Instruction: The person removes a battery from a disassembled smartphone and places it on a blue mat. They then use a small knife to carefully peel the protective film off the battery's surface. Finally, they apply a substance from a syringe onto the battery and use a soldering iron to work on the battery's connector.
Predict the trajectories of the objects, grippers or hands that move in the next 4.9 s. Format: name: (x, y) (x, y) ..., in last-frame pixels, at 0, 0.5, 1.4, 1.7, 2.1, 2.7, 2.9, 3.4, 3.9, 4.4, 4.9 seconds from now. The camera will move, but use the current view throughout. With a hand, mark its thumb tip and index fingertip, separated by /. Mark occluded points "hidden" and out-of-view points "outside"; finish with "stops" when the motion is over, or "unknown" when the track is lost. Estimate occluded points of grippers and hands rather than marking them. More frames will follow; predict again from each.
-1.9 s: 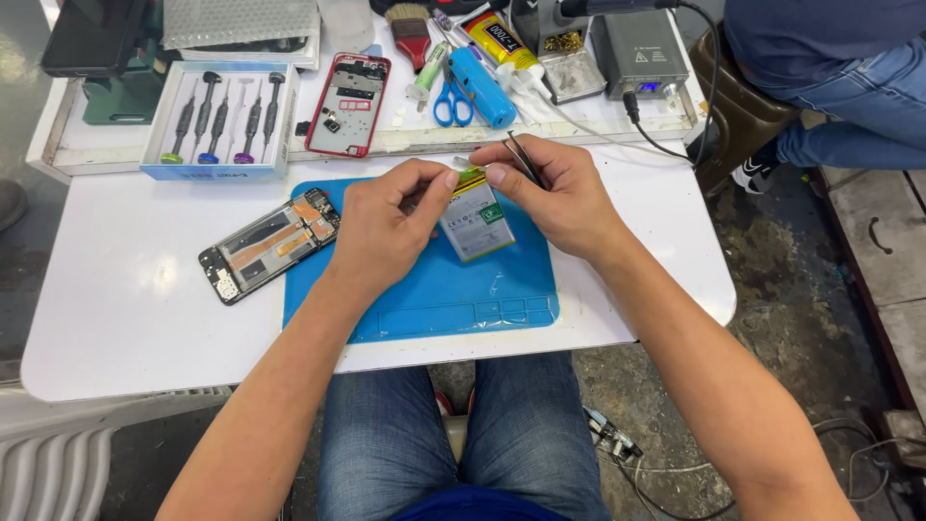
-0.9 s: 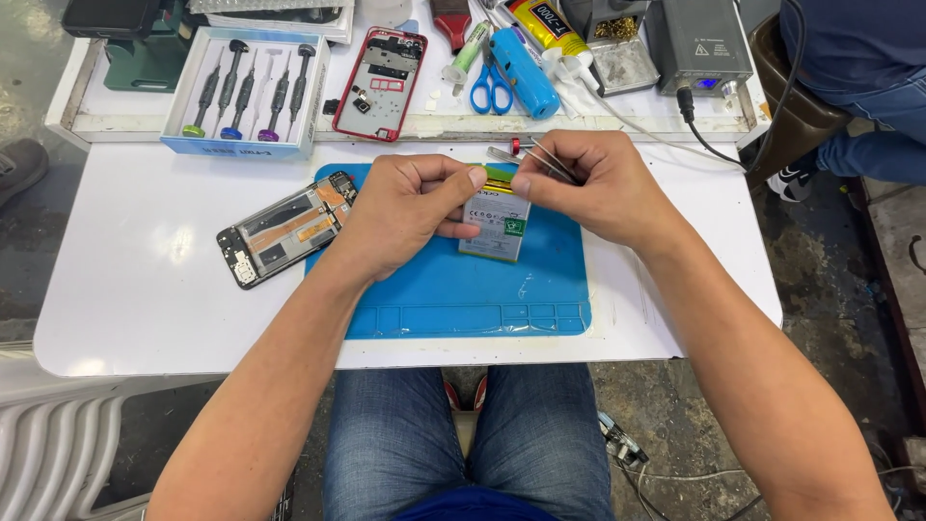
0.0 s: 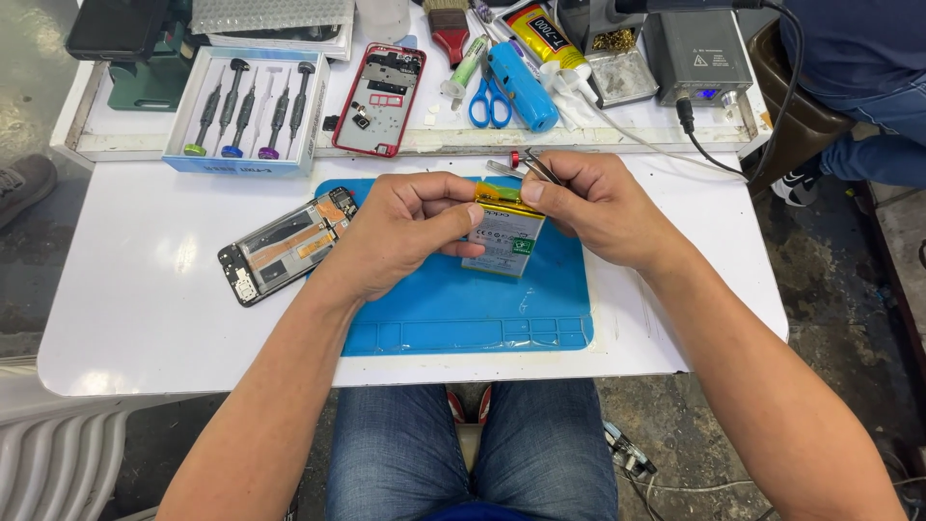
white phone battery with yellow tape: (505, 233) (506, 239) (513, 249) (514, 252) (515, 252) (517, 250) (516, 249) (517, 247) (488, 235) (490, 225) (468, 234)
metal tweezers: (541, 169) (543, 171) (552, 173) (554, 171) (554, 171) (555, 172) (555, 170) (556, 169) (563, 180) (554, 176) (565, 184)
left hand: (482, 212)/(500, 201) (484, 216)/(500, 204) (487, 221)/(506, 207) (485, 219)/(506, 203) (485, 221)/(506, 205) (485, 222)/(506, 208) (485, 223)/(506, 208) (484, 226)/(507, 204) (496, 211)/(514, 195) (505, 203)/(523, 199) (490, 209)/(503, 195)
right hand: (525, 187)/(522, 205) (527, 187)/(518, 208) (538, 193)/(524, 216) (541, 192)/(530, 217) (540, 191)/(534, 219) (541, 192)/(535, 218) (543, 189)/(536, 215) (542, 189)/(532, 212) (525, 196)/(519, 198) (535, 189)/(526, 208) (572, 169)/(537, 180)

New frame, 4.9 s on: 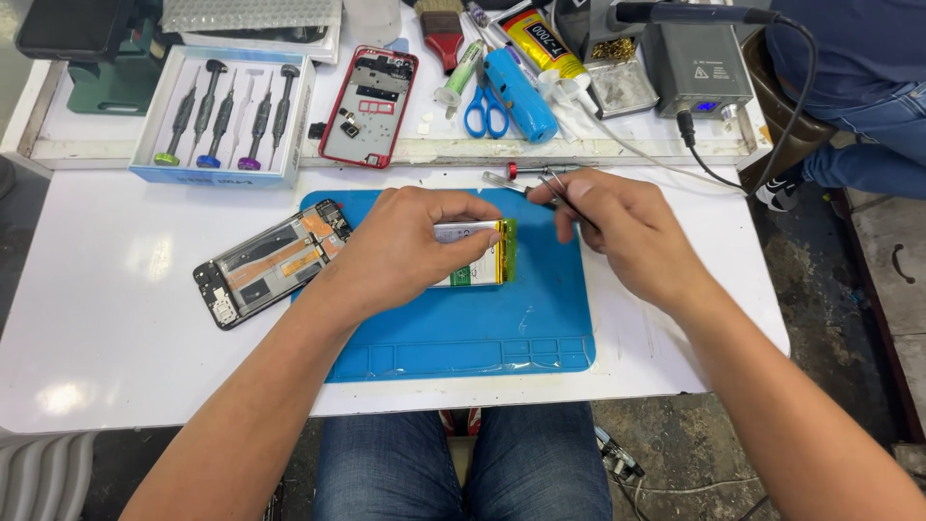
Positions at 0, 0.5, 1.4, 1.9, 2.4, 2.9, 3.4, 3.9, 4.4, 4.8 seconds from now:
white phone battery with yellow tape: (466, 255) (461, 262) (463, 258) (462, 258) (460, 260) (460, 260) (461, 263) (463, 263) (481, 263) (487, 276)
metal tweezers: (567, 201) (538, 226) (545, 222) (534, 233) (533, 230) (535, 232) (541, 234) (544, 231) (580, 277) (552, 297)
left hand: (490, 229)/(504, 213) (486, 232)/(501, 215) (486, 236)/(504, 221) (486, 237)/(504, 221) (484, 240)/(502, 225) (487, 244)/(508, 229) (490, 245)/(509, 232) (495, 250)/(511, 234) (501, 238)/(509, 214) (504, 248)/(511, 217)
right hand: (575, 186)/(537, 195) (539, 223)/(523, 214) (540, 223)/(522, 216) (535, 231)/(520, 227) (536, 228)/(521, 222) (535, 228)/(517, 225) (540, 230)/(523, 228) (549, 228)/(534, 225) (533, 247)/(532, 235) (526, 251)/(526, 240)

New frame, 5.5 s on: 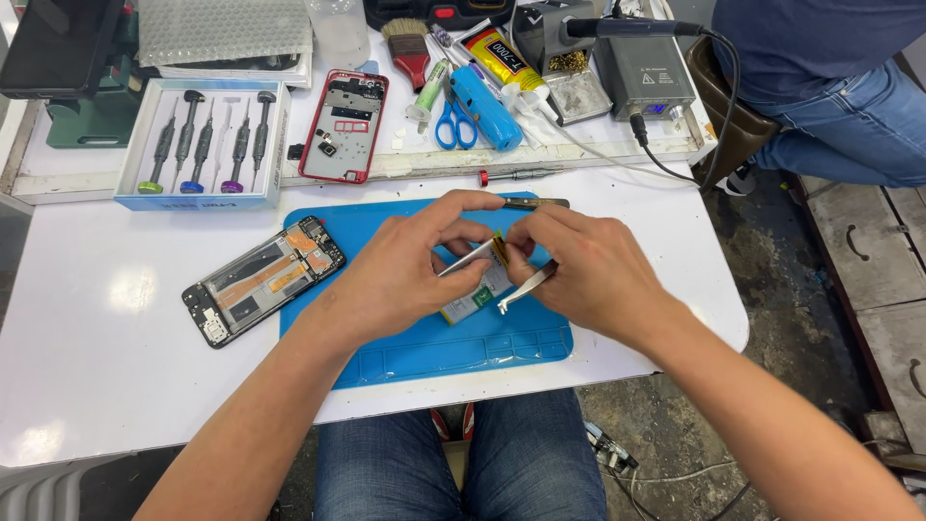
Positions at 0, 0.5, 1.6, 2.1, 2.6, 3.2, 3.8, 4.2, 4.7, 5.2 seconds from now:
white phone battery with yellow tape: (472, 281) (472, 269) (480, 275) (483, 275) (476, 262) (464, 253) (475, 259) (481, 268) (486, 268) (490, 275)
metal tweezers: (530, 285) (576, 285) (552, 284) (569, 276) (567, 249) (575, 224) (573, 229) (583, 231) (594, 234) (598, 230)
left hand: (479, 267)/(502, 201) (472, 253)/(488, 176) (486, 272)/(509, 198) (504, 259)/(503, 256) (484, 247)/(497, 233) (471, 220)/(475, 214) (477, 216)/(480, 221) (477, 221)/(480, 225) (482, 228)/(487, 230) (482, 223)/(485, 235)
right hand: (512, 249)/(516, 245) (540, 242)/(534, 240) (517, 259)/(520, 259) (523, 267)/(527, 271) (515, 247)/(524, 251) (520, 204)/(502, 202) (515, 219)/(502, 231) (519, 225)/(508, 237) stops

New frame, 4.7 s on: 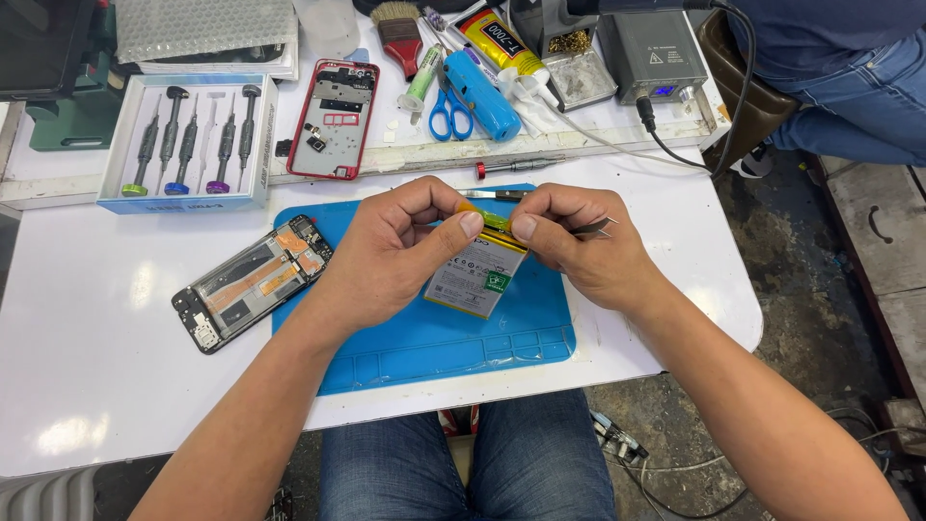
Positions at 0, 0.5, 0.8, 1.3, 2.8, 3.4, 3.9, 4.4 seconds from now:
white phone battery with yellow tape: (476, 266) (481, 274) (483, 276) (481, 279) (466, 240) (461, 239) (461, 241) (459, 249)
left hand: (470, 224)/(476, 225) (470, 219)/(475, 231) (470, 221)/(474, 234) (472, 224)/(477, 238) (474, 225)/(478, 196) (468, 221)/(470, 193) (470, 224)/(475, 197) (469, 228)/(476, 202)
right hand: (517, 221)/(510, 235) (517, 217)/(507, 235) (515, 219)/(505, 240) (514, 223)/(504, 244) (527, 218)/(501, 212) (516, 218)/(509, 222) (519, 219)/(511, 231) (521, 219)/(507, 232)

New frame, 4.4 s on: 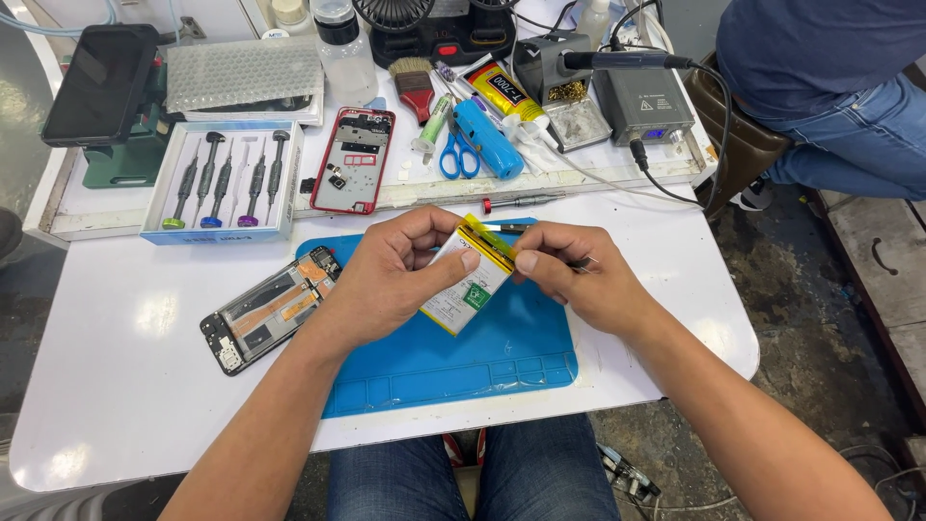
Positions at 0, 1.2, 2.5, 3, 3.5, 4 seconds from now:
white phone battery with yellow tape: (466, 278) (446, 306) stops
metal tweezers: (579, 263) (596, 257) (596, 257) (560, 243) (577, 255) (642, 176)
small syringe with green label: (434, 124) (434, 124) (434, 124) (434, 124) (427, 104) (483, 224)
left hand: (475, 259)/(482, 235) (492, 373)/(482, 326) unknown
right hand: (524, 251)/(511, 262) (515, 306)/(496, 291) (498, 273)/(490, 251) (570, 232)/(568, 229) (577, 258)/(565, 236) (668, 151)/(687, 136)

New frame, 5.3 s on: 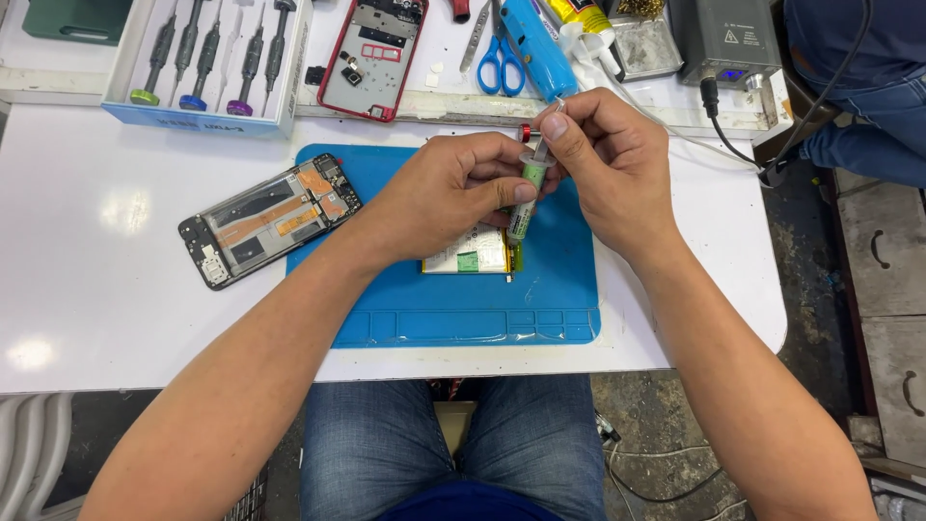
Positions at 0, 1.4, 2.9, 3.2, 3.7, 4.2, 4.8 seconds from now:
left hand: (534, 190)/(544, 173) (537, 188)/(549, 171) (538, 193)/(548, 172) (539, 190)/(550, 170) (539, 191)/(551, 169) (539, 184)/(548, 161) (541, 182)/(551, 155)
right hand: (550, 121)/(546, 127) (548, 113)/(535, 120) (546, 116)/(535, 121) (546, 116)/(532, 123) (550, 115)/(537, 122) (556, 106)/(542, 108) (559, 105)/(547, 95)

